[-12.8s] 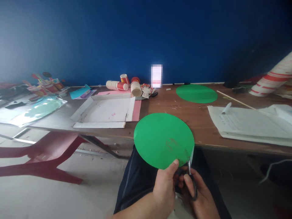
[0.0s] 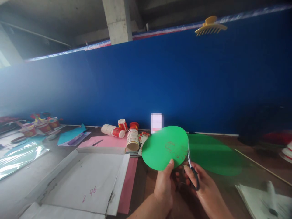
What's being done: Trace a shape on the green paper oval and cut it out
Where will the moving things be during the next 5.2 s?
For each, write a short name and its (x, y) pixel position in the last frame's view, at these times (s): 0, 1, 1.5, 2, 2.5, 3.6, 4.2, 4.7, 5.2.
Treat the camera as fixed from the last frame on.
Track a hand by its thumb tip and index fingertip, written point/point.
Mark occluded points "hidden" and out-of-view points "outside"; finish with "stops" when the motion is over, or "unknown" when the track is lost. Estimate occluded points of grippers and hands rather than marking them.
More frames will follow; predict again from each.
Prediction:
left hand: (173, 159)/(176, 161) (174, 160)/(175, 164) (174, 160)/(176, 164) (174, 160)/(175, 163) (166, 155)/(167, 155) (160, 148)/(156, 141) (161, 148)/(157, 142) (162, 148)/(158, 142) (166, 152)/(162, 146)
right hand: (184, 173)/(182, 168) (185, 165)/(185, 165) (186, 165)/(185, 167) (186, 165)/(185, 166) (184, 167)/(184, 167) (182, 171)/(180, 171) (184, 170)/(181, 169) (185, 169)/(181, 170) (186, 166)/(184, 167)

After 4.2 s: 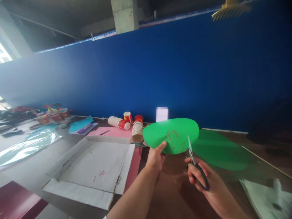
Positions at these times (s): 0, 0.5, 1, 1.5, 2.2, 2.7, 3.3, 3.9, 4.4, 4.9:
black-handled scissors: (193, 162) (194, 161) (197, 159) (199, 160) (198, 160) (195, 161) (193, 162) stops
left hand: (166, 140)/(162, 134) (167, 140)/(162, 135) (171, 144)/(167, 139) (175, 148)/(171, 143) (173, 146)/(169, 140) (169, 142)/(165, 136) (166, 142)/(162, 134) stops
right hand: (188, 161)/(185, 161) (190, 161)/(185, 162) (191, 158)/(188, 159) (191, 158)/(190, 161) (191, 159)/(190, 159) (189, 161)/(187, 161) (188, 163)/(185, 162) stops

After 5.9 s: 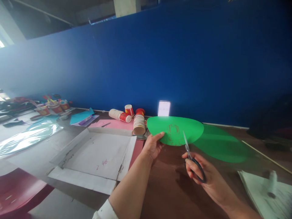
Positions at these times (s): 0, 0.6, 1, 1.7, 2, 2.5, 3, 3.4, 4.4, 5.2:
black-handled scissors: (190, 156) (189, 157) (188, 157) (188, 158) (187, 158) (186, 160) (185, 161) stops
right hand: (186, 157)/(183, 157) (183, 159)/(182, 159) (184, 159)/(182, 159) (183, 160)/(181, 160) (183, 161)/(181, 161) (184, 165)/(180, 165) (183, 166)/(179, 166) (183, 167)/(180, 166) (183, 167)/(180, 167) (181, 169)/(181, 169)

